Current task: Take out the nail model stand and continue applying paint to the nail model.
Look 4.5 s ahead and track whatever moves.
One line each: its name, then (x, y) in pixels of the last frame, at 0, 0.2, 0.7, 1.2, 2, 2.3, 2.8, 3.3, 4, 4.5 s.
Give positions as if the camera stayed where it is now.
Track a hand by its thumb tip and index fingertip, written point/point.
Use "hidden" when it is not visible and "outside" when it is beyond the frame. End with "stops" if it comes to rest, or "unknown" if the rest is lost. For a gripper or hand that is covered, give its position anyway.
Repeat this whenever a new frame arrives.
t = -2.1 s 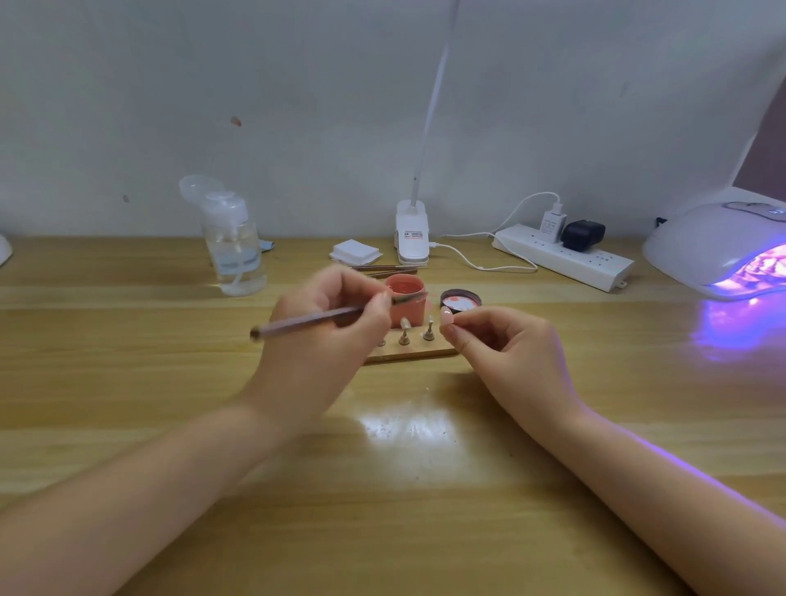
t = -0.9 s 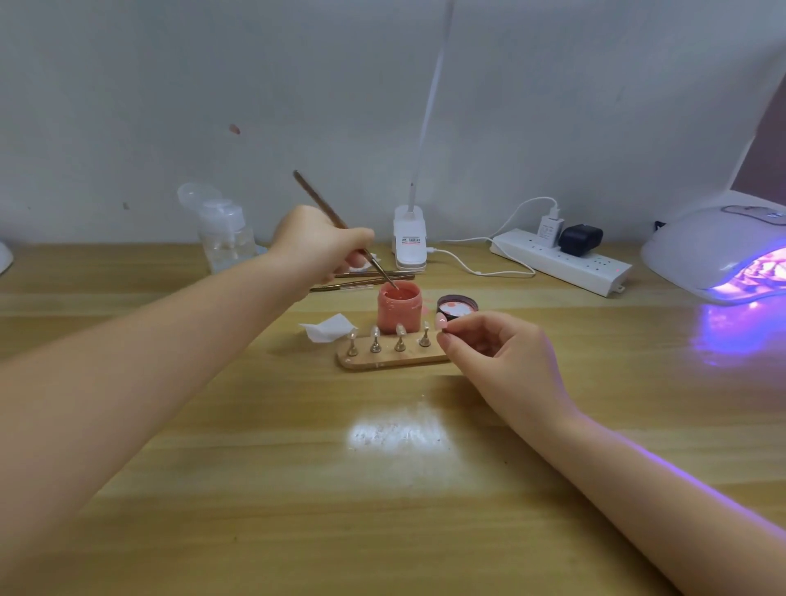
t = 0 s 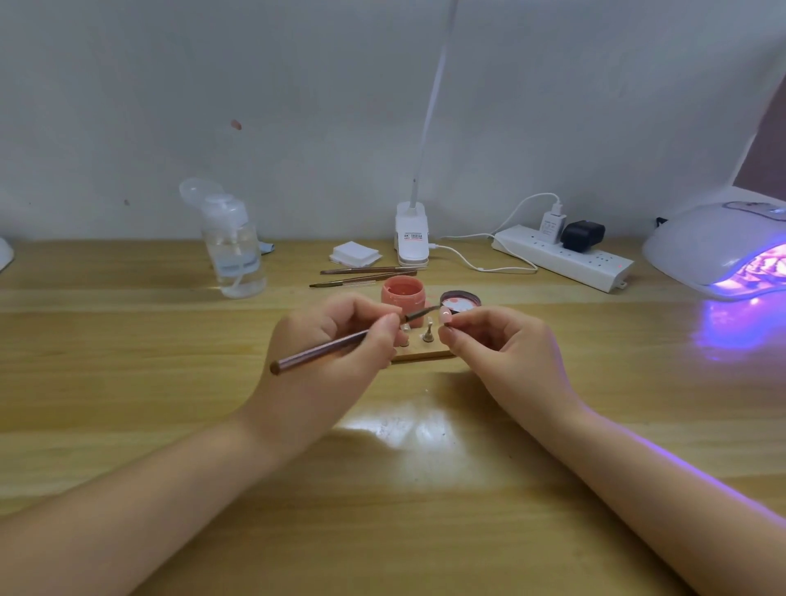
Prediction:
brown nail art brush: (356, 338) (367, 351) (352, 343) (353, 365) (346, 330) (351, 217) (399, 245) (328, 243) (381, 229) (362, 234)
left hand: (396, 324)/(404, 323) (406, 332)/(416, 319) (388, 323)/(397, 332) (394, 341)/(405, 344) (384, 309)/(393, 312) (371, 226)/(381, 239) (401, 265)/(393, 267) (347, 243)/(347, 253) (400, 239)/(395, 253) (378, 238)/(377, 250)

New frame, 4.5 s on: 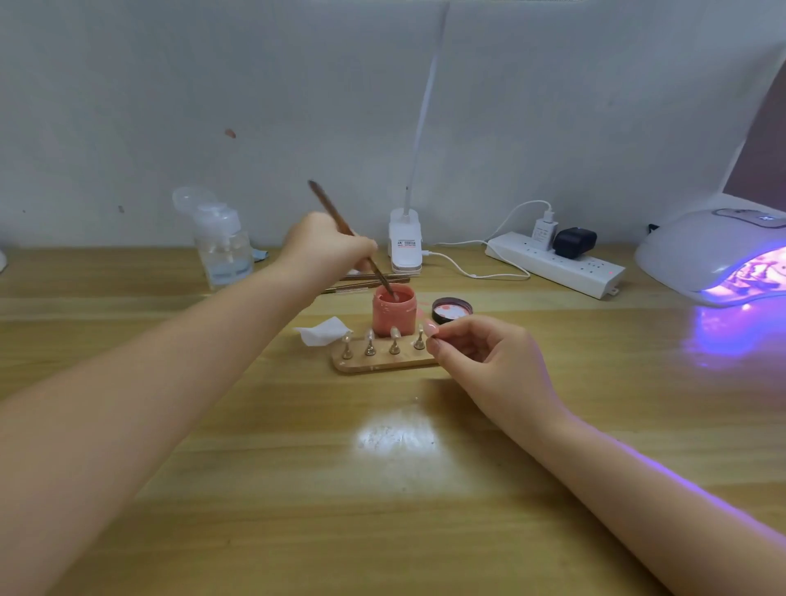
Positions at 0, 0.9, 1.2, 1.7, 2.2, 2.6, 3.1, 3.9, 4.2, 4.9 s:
brown nail art brush: (354, 242) (286, 253) (344, 322) (370, 370) (352, 358) (362, 364) (363, 363) (362, 363) (350, 369) (345, 370)
left hand: (370, 245)/(369, 258) (306, 246)/(306, 251) (376, 302)/(383, 299) (396, 347)/(411, 333) (368, 340)/(394, 339) (387, 348)/(400, 334) (389, 346)/(404, 338) (386, 343)/(407, 337) (372, 344)/(396, 350) (368, 345)/(391, 344)

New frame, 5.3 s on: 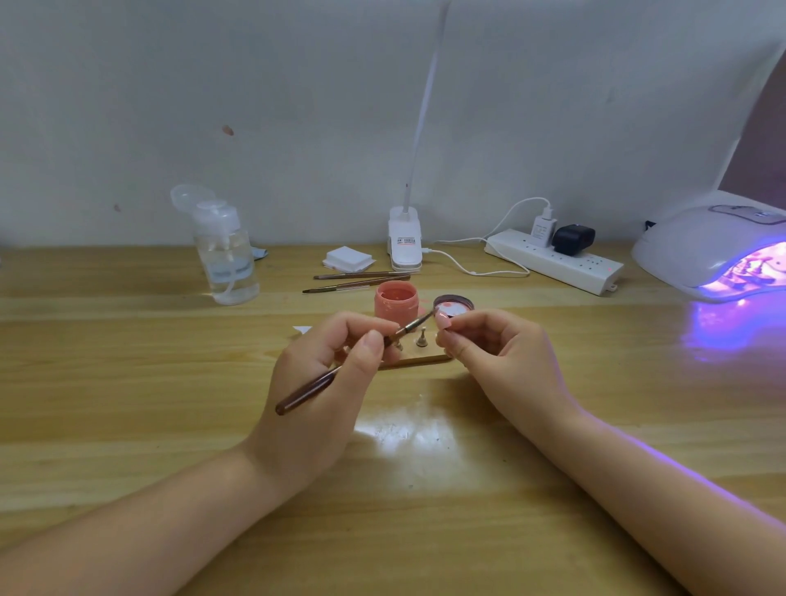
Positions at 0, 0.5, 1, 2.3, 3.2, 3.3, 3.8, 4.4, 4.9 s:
brown nail art brush: (357, 358) (315, 329) (321, 331) (349, 346) (352, 227) (365, 228) (388, 251) (316, 250) (345, 343)
oval wooden nail stand base: (404, 355) (404, 355) (404, 355) (421, 358) stops
metal holder with nail tip: (443, 324) (457, 317) (442, 332) (466, 322) stops
metal holder with nail tip: (421, 337) (421, 337) (421, 337) (452, 329) (445, 344) (440, 348) (425, 356) (425, 344) (432, 335)
left hand: (379, 338)/(401, 335) (329, 303)/(347, 299) (334, 306)/(349, 302) (370, 324)/(385, 321) (366, 219)/(368, 249) (372, 221)/(369, 244) (387, 256)/(381, 272) (336, 239)/(338, 247) (380, 329)/(392, 322)
right hand: (438, 337)/(441, 330) (453, 320)/(453, 322) (439, 335)/(440, 337) (450, 328)/(455, 338) (441, 353)/(447, 353) (438, 359)/(444, 358) (427, 362)/(434, 365) (425, 357)/(433, 356) (431, 343)/(438, 342)

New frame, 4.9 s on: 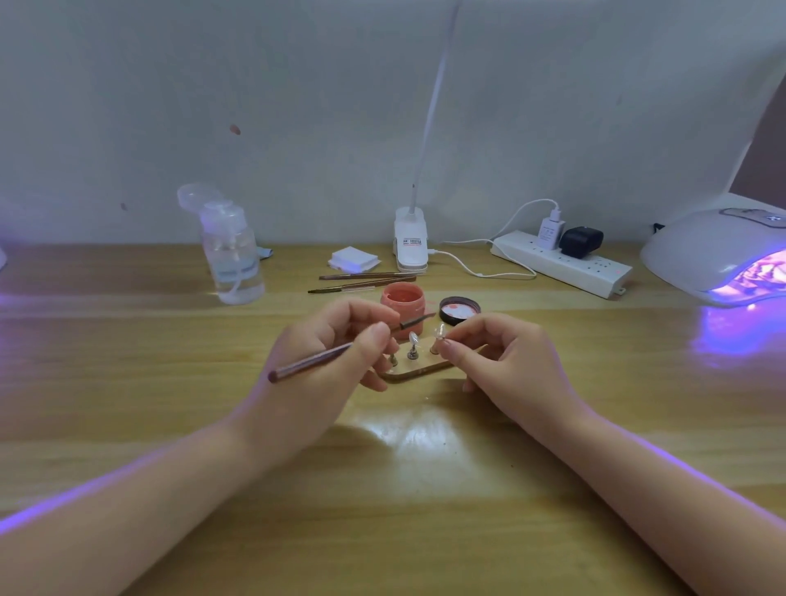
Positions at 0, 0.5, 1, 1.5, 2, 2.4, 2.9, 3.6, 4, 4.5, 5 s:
brown nail art brush: (352, 345) (366, 377) (368, 376) (355, 384) (347, 361) (350, 368) (362, 229) (391, 252) (332, 247) (306, 259) (347, 365)
metal holder with nail tip: (440, 338) (441, 337) (442, 337) (442, 336) (441, 337) (441, 338) (422, 336) (407, 365) (412, 356) (430, 334) (426, 329)
left hand: (388, 331)/(400, 324) (398, 357)/(415, 343) (398, 359)/(414, 345) (390, 361)/(408, 362) (380, 341)/(396, 335) (391, 347)/(402, 343) (377, 239)/(373, 258) (391, 268)/(384, 274) (347, 253)/(355, 259) (334, 254)/(340, 256) (391, 341)/(397, 335)
right hand: (438, 345)/(445, 345) (441, 345)/(445, 345) (441, 346)/(443, 343) (441, 345)/(441, 343) (440, 346)/(441, 344) (441, 348)/(441, 345) (425, 346)/(433, 351) (412, 375)/(417, 376) (415, 362)/(419, 365) (427, 339)/(431, 343) (425, 337)/(430, 339)

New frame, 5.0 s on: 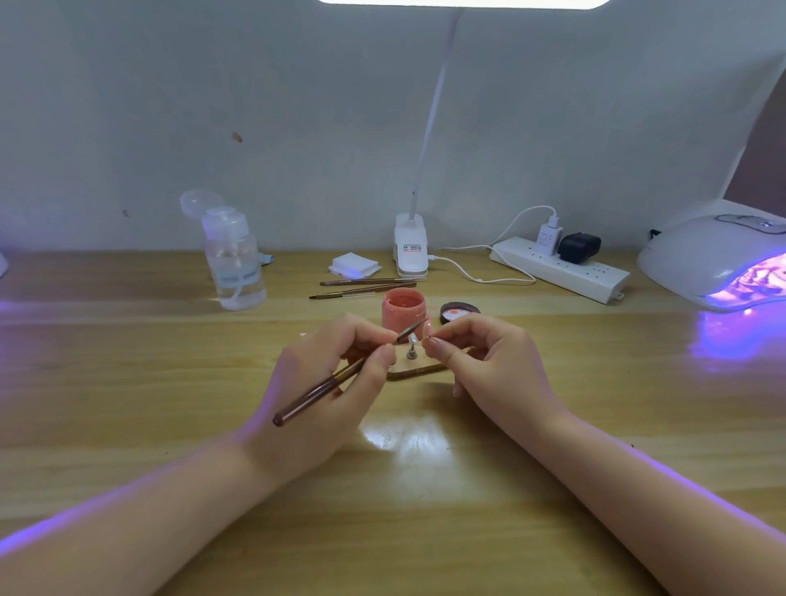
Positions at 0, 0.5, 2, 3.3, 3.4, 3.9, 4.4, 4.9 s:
brown nail art brush: (351, 370) (348, 368) (338, 375) (330, 365) (323, 352) (326, 342) (321, 342) (318, 340)
metal holder with nail tip: (427, 334) (427, 335) (429, 333) (439, 326) (448, 319) (452, 333) stops
left hand: (394, 346)/(401, 340) (392, 346)/(396, 339) (380, 351)/(390, 355) (369, 341)/(380, 346) (365, 330)/(369, 331) (363, 324)/(369, 328) (352, 323)/(365, 327) (345, 322)/(361, 325)
right hand: (426, 343)/(432, 344) (428, 343)/(431, 342) (429, 342)/(431, 341) (435, 337)/(437, 336) (442, 328)/(445, 327) (454, 335)/(454, 348) (439, 347)/(444, 353) (436, 339)/(435, 348)

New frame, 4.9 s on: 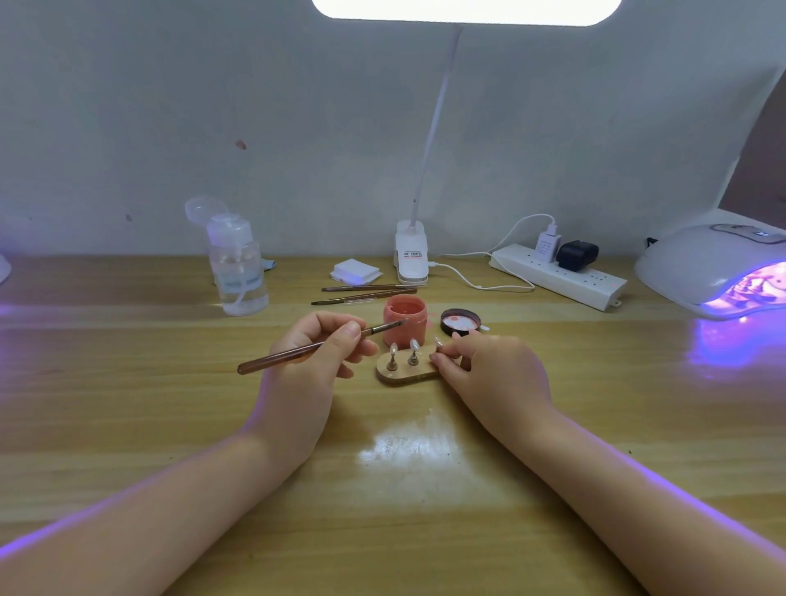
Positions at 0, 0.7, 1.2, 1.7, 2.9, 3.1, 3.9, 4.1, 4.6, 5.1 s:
brown nail art brush: (322, 347) (358, 255) (396, 269) (337, 262) (362, 373) (364, 373) (350, 382) (355, 370) (347, 364) (344, 357)
metal holder with nail tip: (438, 349) (432, 354) (425, 351) (423, 353) (437, 338) stops
left hand: (348, 329)/(364, 332) (377, 262)/(385, 274) (403, 288)/(393, 295) (352, 267)/(358, 272) (392, 353)/(409, 338) (391, 354)/(412, 337) (373, 354)/(400, 356) (384, 348)/(402, 344) (365, 340)/(394, 339) (382, 332)/(399, 340)
right hand: (437, 346)/(436, 354) (431, 361)/(437, 360) (428, 357)/(432, 359) (429, 360)/(427, 359) (439, 346)/(438, 344) stops

